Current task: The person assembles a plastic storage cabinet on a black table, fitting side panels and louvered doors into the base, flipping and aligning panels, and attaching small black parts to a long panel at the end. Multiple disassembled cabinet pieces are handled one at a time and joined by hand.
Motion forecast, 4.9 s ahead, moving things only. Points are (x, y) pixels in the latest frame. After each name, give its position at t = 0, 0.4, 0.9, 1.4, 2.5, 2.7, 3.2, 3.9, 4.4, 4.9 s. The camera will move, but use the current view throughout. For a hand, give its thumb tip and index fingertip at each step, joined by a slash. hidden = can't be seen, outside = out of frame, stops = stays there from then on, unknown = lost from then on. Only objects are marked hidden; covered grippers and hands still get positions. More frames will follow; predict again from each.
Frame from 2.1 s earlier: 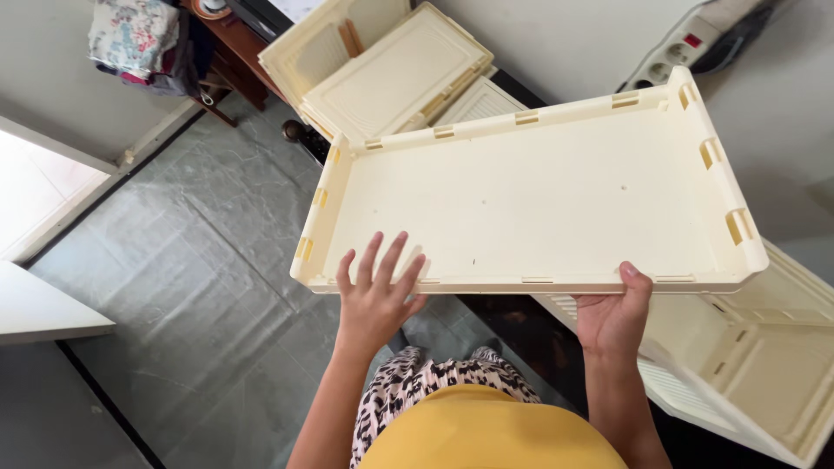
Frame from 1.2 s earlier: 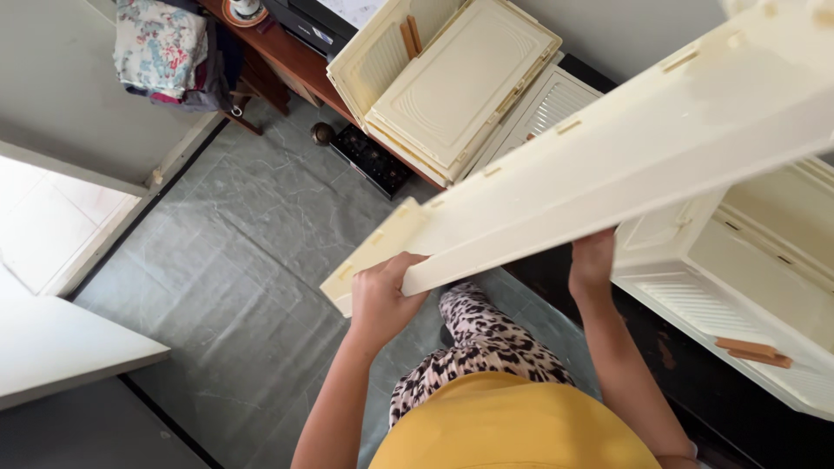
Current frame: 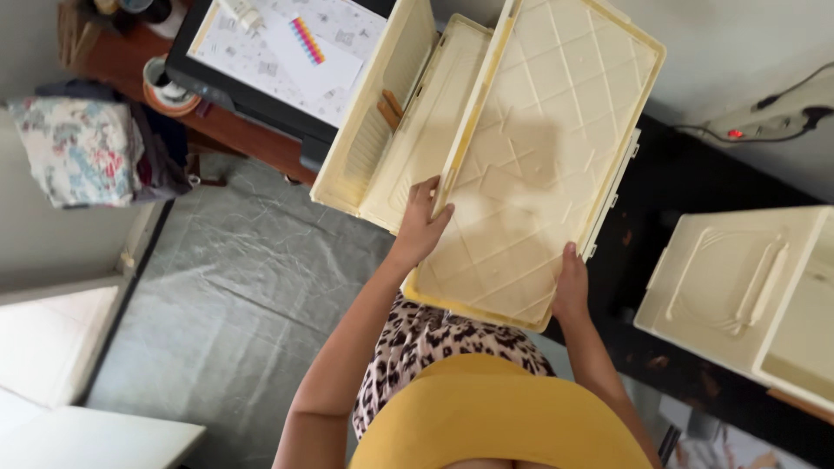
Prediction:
cream plastic lid with diamond pattern: (537, 163) (495, 139) (457, 128) (449, 124) (443, 98) stops
left hand: (451, 211)/(436, 180) (414, 172)/(410, 143) (383, 164)/(382, 139) (379, 163)/(377, 139) (427, 173)/(435, 143) (463, 185)/(476, 158) (572, 262)/(596, 239) (659, 287)/(688, 275) (627, 286)/(639, 267) (635, 309)/(651, 285)
right hand: (573, 240)/(554, 235) (533, 215)/(528, 217) (497, 197)/(498, 205) (484, 194)/(491, 198) (507, 227)/(525, 217) (542, 258)/(556, 247) (633, 359)/(637, 340) (729, 400)/(738, 381) outside (761, 345)/(768, 331)

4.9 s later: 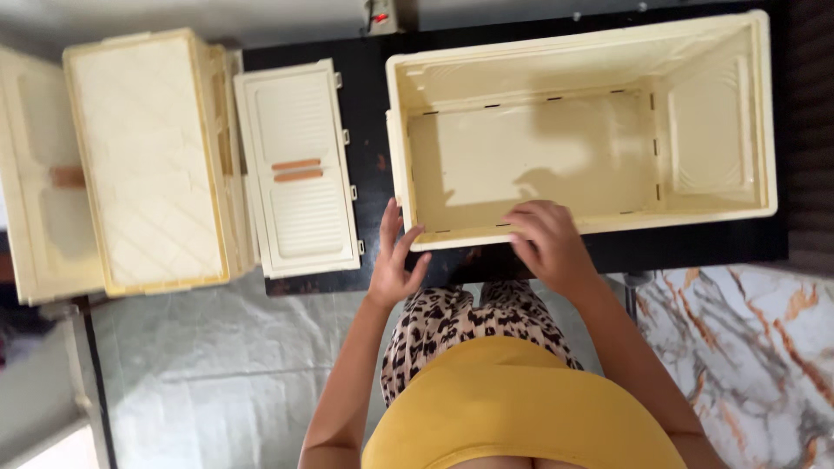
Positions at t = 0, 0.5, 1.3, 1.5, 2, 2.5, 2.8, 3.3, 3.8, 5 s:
cream folding storage cabinet with louvered doors: (567, 137) (567, 137) (567, 137) (567, 137) (567, 137) (567, 137) (567, 137) (547, 146) (556, 134) (550, 158)
left hand: (428, 252)/(422, 226) (427, 239)/(417, 221) (421, 234)/(413, 226) (425, 238)/(409, 221) (506, 243)/(495, 217) (552, 247)/(553, 222) (544, 245)/(543, 223) (548, 239)/(544, 217) (548, 219)/(542, 201) (478, 221)/(451, 191)
right hand: (512, 236)/(510, 221) (464, 249)/(462, 229) (460, 243)/(461, 227) (458, 252)/(456, 231) (666, 203)/(670, 190) (689, 225)/(706, 206) (682, 222)/(695, 211) (703, 225)/(718, 199) (602, 214)/(608, 194) (562, 114)/(559, 102)

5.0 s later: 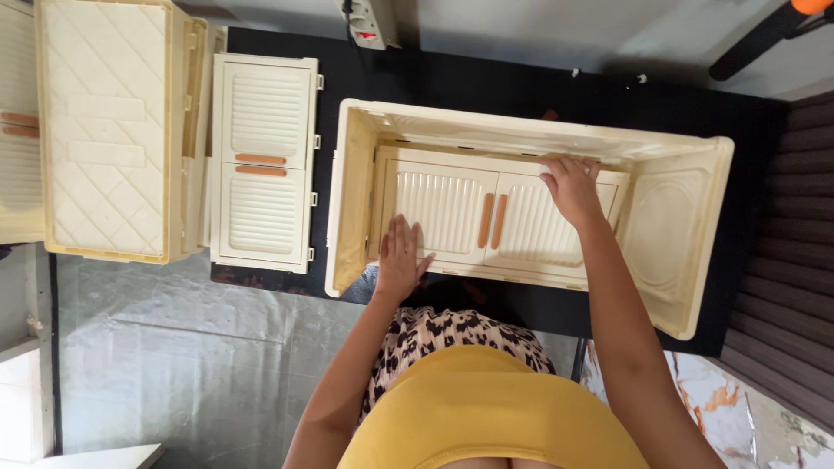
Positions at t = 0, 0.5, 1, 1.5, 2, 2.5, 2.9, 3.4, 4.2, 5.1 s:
cream folding storage cabinet with louvered doors: (508, 215) (503, 210) (503, 207) (503, 207) (503, 207) (507, 195) (508, 197) (526, 210) (696, 190) (597, 202)
left hand: (435, 251)/(415, 216) (434, 254)/(416, 219) (438, 252)/(430, 223) (449, 190)/(452, 153) (473, 135)/(492, 82) (475, 127)/(500, 77) (472, 110)/(476, 105) (469, 118)/(473, 110) (475, 122)/(480, 96) (475, 247)/(470, 229)
right hand: (536, 169)/(536, 156) (525, 169)/(526, 151) (545, 211)/(548, 190) (530, 277)/(523, 269) (511, 266)/(501, 261) (499, 252)/(499, 255) (504, 250)/(508, 242) (534, 258)/(543, 245) (768, 223)/(803, 198) (797, 124)/(808, 96)

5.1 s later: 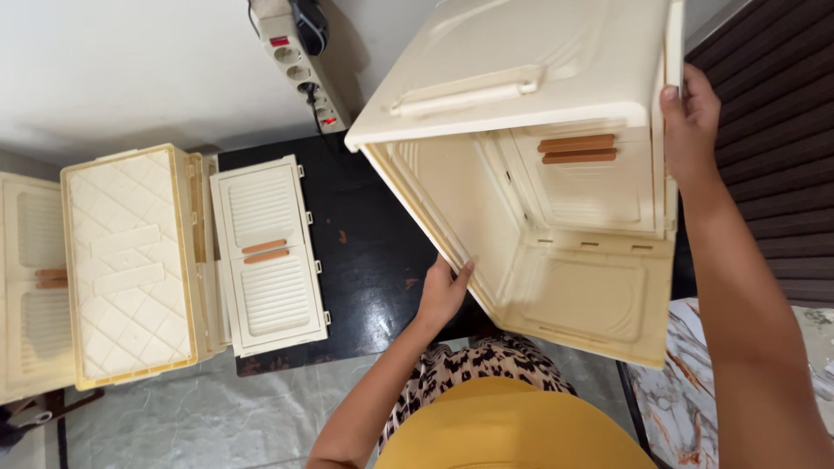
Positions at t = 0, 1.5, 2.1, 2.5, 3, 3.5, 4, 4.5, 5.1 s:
cream folding storage cabinet with louvered doors: (547, 176) (487, 213) (474, 203) (479, 194) (480, 199) stops
left hand: (471, 262)/(462, 250) (475, 309)/(488, 306) (459, 275)/(477, 275) (451, 263)/(472, 279) (434, 274)/(415, 250) (415, 282)/(397, 258) (413, 279)/(396, 254) (423, 260)/(409, 231) (417, 297)/(404, 263)
right hand: (664, 82)/(661, 63) (443, 138)/(443, 130) (538, 176)/(528, 157) (607, 282)/(615, 255) (613, 270)/(617, 263) (616, 265)/(625, 261) (616, 257)/(627, 251) (545, 259)/(552, 237) (540, 188)/(538, 175)

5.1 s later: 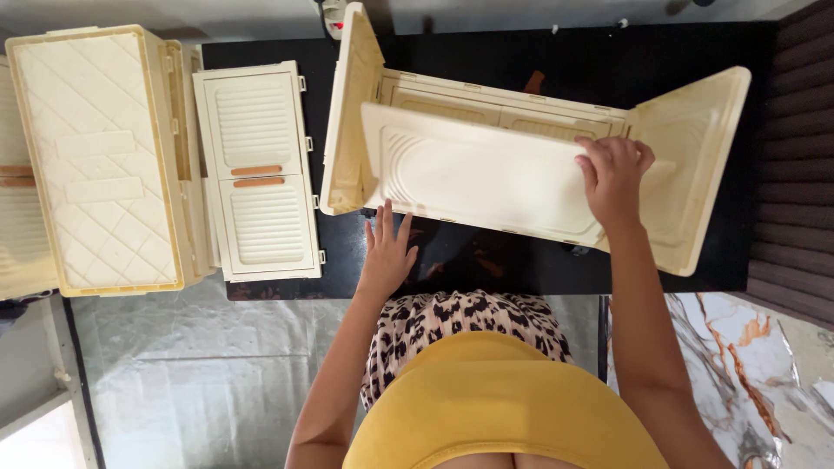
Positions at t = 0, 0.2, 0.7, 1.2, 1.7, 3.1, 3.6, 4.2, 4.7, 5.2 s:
left hand: (416, 248)/(407, 211) (412, 248)/(399, 211) (419, 250)/(407, 211) (404, 241)/(394, 214) (353, 201)/(322, 182) (383, 219)/(371, 198) (386, 220)/(372, 199) (405, 225)/(389, 201) (425, 220)/(414, 199) (434, 224)/(423, 202)
right hand: (576, 155)/(578, 140) (571, 133)/(572, 119) (549, 113)/(550, 100) (545, 169)/(554, 141) (656, 249)/(707, 233) (617, 220)/(636, 190) (527, 219)/(540, 185) (510, 225)/(512, 183) (520, 236)/(519, 199) (542, 229)/(523, 202)

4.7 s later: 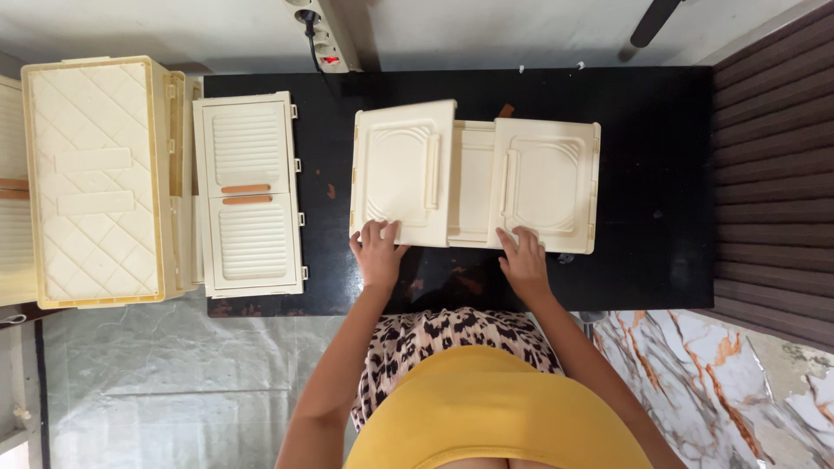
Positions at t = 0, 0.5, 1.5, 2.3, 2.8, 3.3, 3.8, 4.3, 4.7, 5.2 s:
cream folding storage cabinet with louvered doors: (474, 182) (477, 182) (489, 190) stops
left hand: (407, 242)/(396, 221) (415, 246)/(405, 225) (379, 204)/(362, 195) (388, 175)/(384, 168) (390, 179)/(384, 174) (390, 181)/(385, 176) (387, 188)/(388, 175) (390, 194)/(390, 181) (390, 195)/(391, 184) (392, 231)/(385, 205)
right hand: (497, 257)/(495, 221) (517, 250)/(498, 223) (469, 191)/(465, 179) (380, 169)/(376, 132) (374, 181)/(383, 140) (377, 188)/(382, 141) stops

